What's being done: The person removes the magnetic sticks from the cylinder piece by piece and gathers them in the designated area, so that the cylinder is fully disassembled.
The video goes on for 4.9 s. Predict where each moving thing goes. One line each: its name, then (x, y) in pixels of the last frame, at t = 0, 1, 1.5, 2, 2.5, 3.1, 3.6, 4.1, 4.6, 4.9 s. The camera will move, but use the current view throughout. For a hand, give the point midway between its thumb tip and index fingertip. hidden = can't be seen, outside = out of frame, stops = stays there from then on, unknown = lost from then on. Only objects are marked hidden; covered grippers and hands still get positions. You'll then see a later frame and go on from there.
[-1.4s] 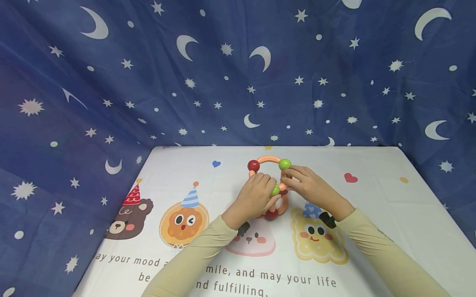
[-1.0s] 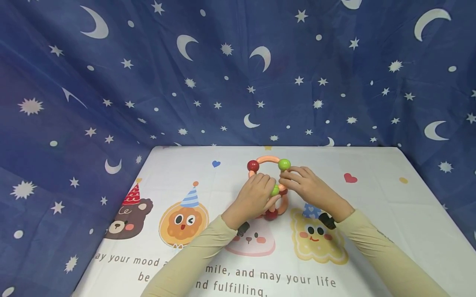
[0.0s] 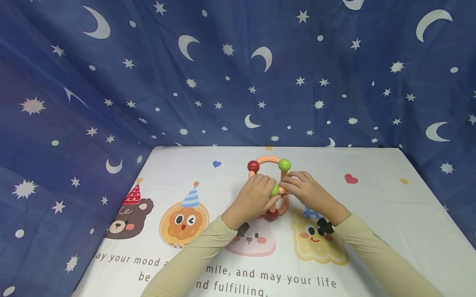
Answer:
peach curved magnetic stick: (285, 189) (288, 188) (290, 192) (290, 196) (290, 196) (290, 197) (290, 199) (290, 198) (296, 191) (302, 183)
right hand: (284, 189) (288, 187) (295, 191) (292, 196) (295, 195) (297, 196) (295, 200) (295, 197) (302, 193) (307, 187)

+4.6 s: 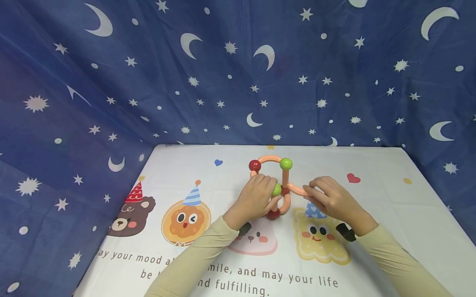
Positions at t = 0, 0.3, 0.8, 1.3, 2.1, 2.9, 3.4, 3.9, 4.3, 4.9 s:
peach curved magnetic stick: (298, 191) (304, 183) (320, 176) (329, 174) stops
left hand: (275, 191) (276, 191) (275, 191) (275, 191) (275, 190) (275, 191) (276, 188) (272, 188) (260, 185) (259, 183)
right hand: (304, 193) (310, 186) (327, 180) (336, 177) (334, 180) (332, 181) (332, 178) (313, 180) (286, 188) (273, 191)

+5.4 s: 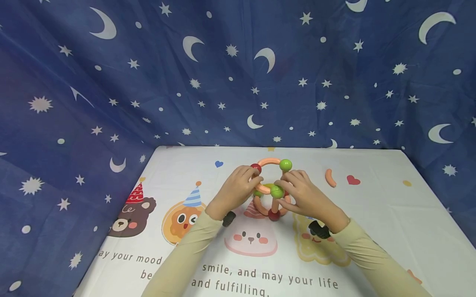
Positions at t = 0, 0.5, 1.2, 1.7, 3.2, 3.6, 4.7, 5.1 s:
left hand: (260, 181) (259, 171) (266, 187) (268, 190) stops

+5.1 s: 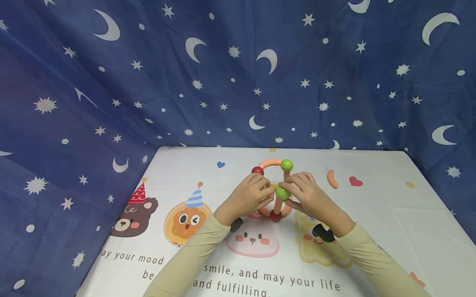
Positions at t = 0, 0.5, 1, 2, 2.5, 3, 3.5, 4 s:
green magnetic ball: (283, 192) (294, 185) (308, 181) (297, 180) (287, 166) (276, 150) stops
right hand: (282, 194) (293, 185) (308, 181) (296, 181) (291, 166) (299, 172) (279, 193) (274, 194)

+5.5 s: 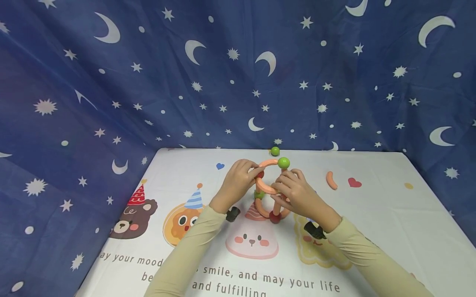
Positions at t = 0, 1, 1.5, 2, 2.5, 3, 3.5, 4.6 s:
peach curved magnetic stick: (264, 186) (265, 184) (265, 184) (267, 182) (268, 179) (270, 180) (270, 183) (277, 183)
right hand: (272, 193) (265, 185) (265, 186) (268, 181) (270, 180) (276, 181) (276, 186) (284, 187)

